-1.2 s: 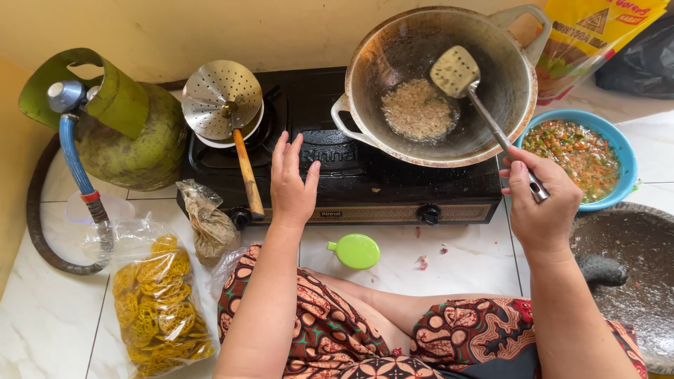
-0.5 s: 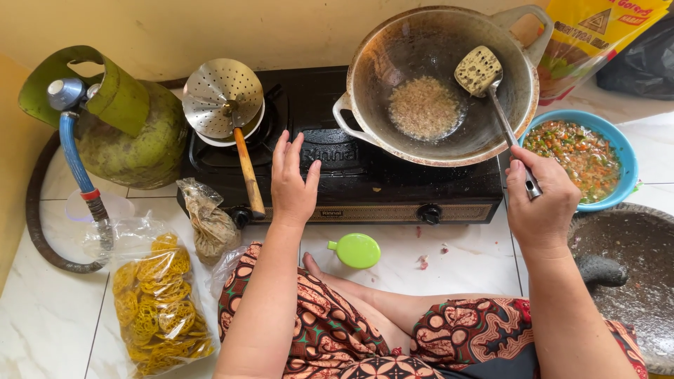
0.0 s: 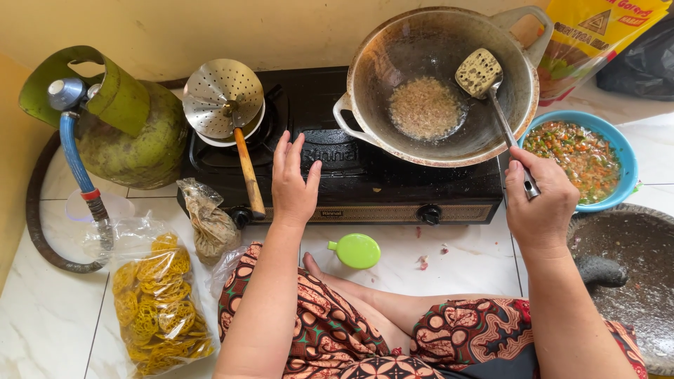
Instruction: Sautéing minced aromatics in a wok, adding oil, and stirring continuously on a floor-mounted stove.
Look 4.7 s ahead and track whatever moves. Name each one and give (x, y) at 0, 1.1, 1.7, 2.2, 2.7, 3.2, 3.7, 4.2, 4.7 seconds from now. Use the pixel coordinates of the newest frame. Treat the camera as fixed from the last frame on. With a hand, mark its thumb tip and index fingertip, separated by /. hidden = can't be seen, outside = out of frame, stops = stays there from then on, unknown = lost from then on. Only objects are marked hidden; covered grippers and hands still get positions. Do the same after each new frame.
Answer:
metal slotted spatula: (497, 109) (446, 137) (467, 136) (464, 130) (474, 120) (483, 116) (477, 117) (456, 125) (460, 127)
right hand: (516, 166)/(514, 148) (493, 180)/(485, 165) (517, 174)/(507, 162) (502, 176)/(496, 159) (500, 175)/(495, 159) (509, 172)/(505, 157) (498, 177)/(493, 160) (494, 180)/(489, 161) (511, 172)/(503, 157)

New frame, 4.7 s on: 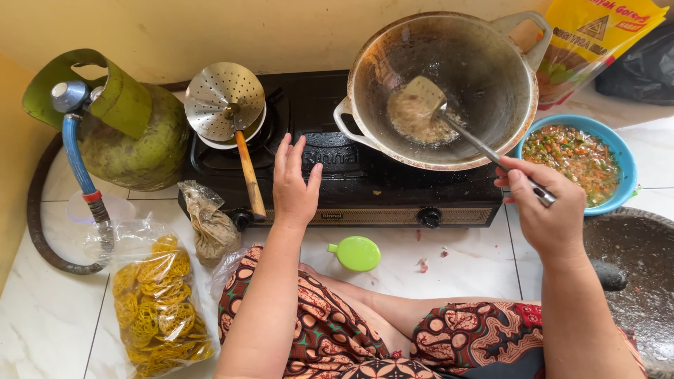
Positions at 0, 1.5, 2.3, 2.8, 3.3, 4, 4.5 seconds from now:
metal slotted spatula: (461, 131) (482, 111) (473, 127) (476, 115) (490, 112) (463, 128) (464, 134)
right hand: (512, 175)/(504, 161) (518, 169)/(516, 154) (523, 173)/(515, 158) (515, 174)/(511, 157) (519, 171)/(517, 154) (490, 173)/(488, 158) (505, 172)/(498, 162)

